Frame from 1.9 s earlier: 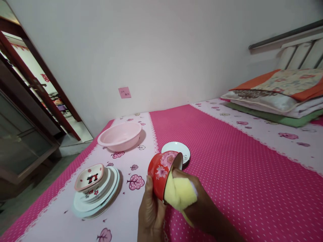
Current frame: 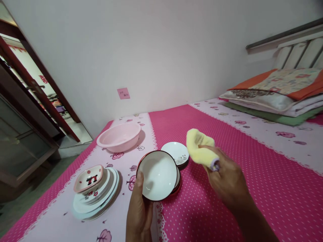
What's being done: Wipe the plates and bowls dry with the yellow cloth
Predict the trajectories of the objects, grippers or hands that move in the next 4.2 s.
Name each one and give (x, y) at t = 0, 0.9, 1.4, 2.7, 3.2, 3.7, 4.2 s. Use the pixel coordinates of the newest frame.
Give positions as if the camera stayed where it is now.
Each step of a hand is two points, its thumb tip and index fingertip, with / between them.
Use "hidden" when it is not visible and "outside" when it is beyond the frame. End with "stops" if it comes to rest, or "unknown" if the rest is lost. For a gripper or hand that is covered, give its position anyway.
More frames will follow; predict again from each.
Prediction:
red floral bowl: (157, 175) (156, 183) (165, 187) (160, 177) (169, 177) (163, 169) (173, 177)
yellow cloth: (201, 151) (172, 169) (176, 181) (176, 192) (187, 169) (189, 168) (192, 166)
left hand: (141, 168)/(144, 162) (166, 177)/(163, 165) (171, 197)/(170, 175) (164, 184)/(146, 166) (175, 180)/(160, 159) (161, 178)/(143, 162) (181, 179)/(161, 157)
right hand: (203, 159)/(197, 152) (185, 174)/(170, 162) (191, 189)/(168, 165) (164, 174)/(157, 164) (187, 169)/(180, 153) unknown

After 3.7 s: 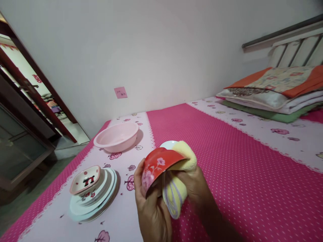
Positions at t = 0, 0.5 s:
red floral bowl: (160, 168) (171, 176)
left hand: (159, 178)/(141, 162) (178, 178)/(159, 156)

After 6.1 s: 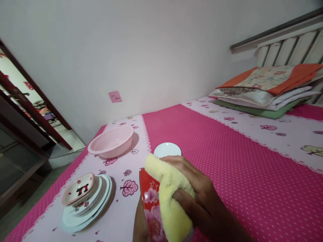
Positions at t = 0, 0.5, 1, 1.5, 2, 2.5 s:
red floral bowl: hidden (157, 201) (151, 183) (154, 182) (157, 180) (145, 183)
yellow cloth: (173, 195) (182, 186) (173, 180) (165, 175) (178, 174) (165, 195)
right hand: (171, 190)/(160, 165) (168, 159)/(158, 169) unknown

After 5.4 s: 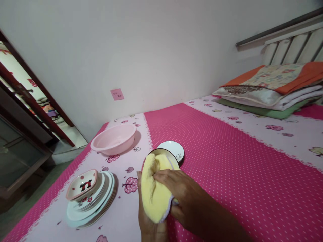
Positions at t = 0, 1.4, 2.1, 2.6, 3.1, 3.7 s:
yellow cloth: (156, 187) (164, 187) (190, 189) (184, 181) (179, 174) (169, 180)
right hand: (172, 200)/(152, 180) (166, 190)/(156, 183) (176, 163)/(166, 160) unknown

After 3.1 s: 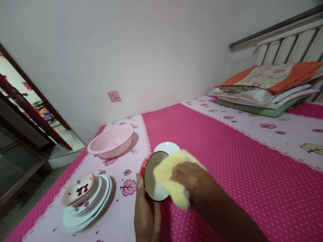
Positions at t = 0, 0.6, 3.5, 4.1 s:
red floral bowl: (155, 175) (153, 175) (143, 177) (148, 175)
yellow cloth: (174, 175) (165, 181) (159, 200) (194, 155)
left hand: (139, 172)/(143, 163) (142, 173)/(149, 161) (121, 177)/(135, 167) (120, 179)/(132, 164)
right hand: (181, 178)/(174, 178) (160, 189)/(151, 190) (159, 200)/(163, 220) (191, 156)/(191, 147)

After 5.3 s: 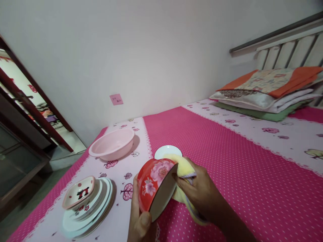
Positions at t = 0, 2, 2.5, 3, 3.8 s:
red floral bowl: (156, 186) (162, 145) (165, 147) (167, 147) (170, 147)
yellow cloth: (186, 182) (233, 151) (234, 150) (234, 150) (231, 150)
left hand: (140, 205)/(138, 178) (153, 147)/(151, 147) (158, 145)/(156, 147) unknown
right hand: (175, 177)/(168, 162) (256, 138)/(240, 130) (254, 136)/(240, 129) (254, 136)/(238, 129) (249, 135)/(234, 130)

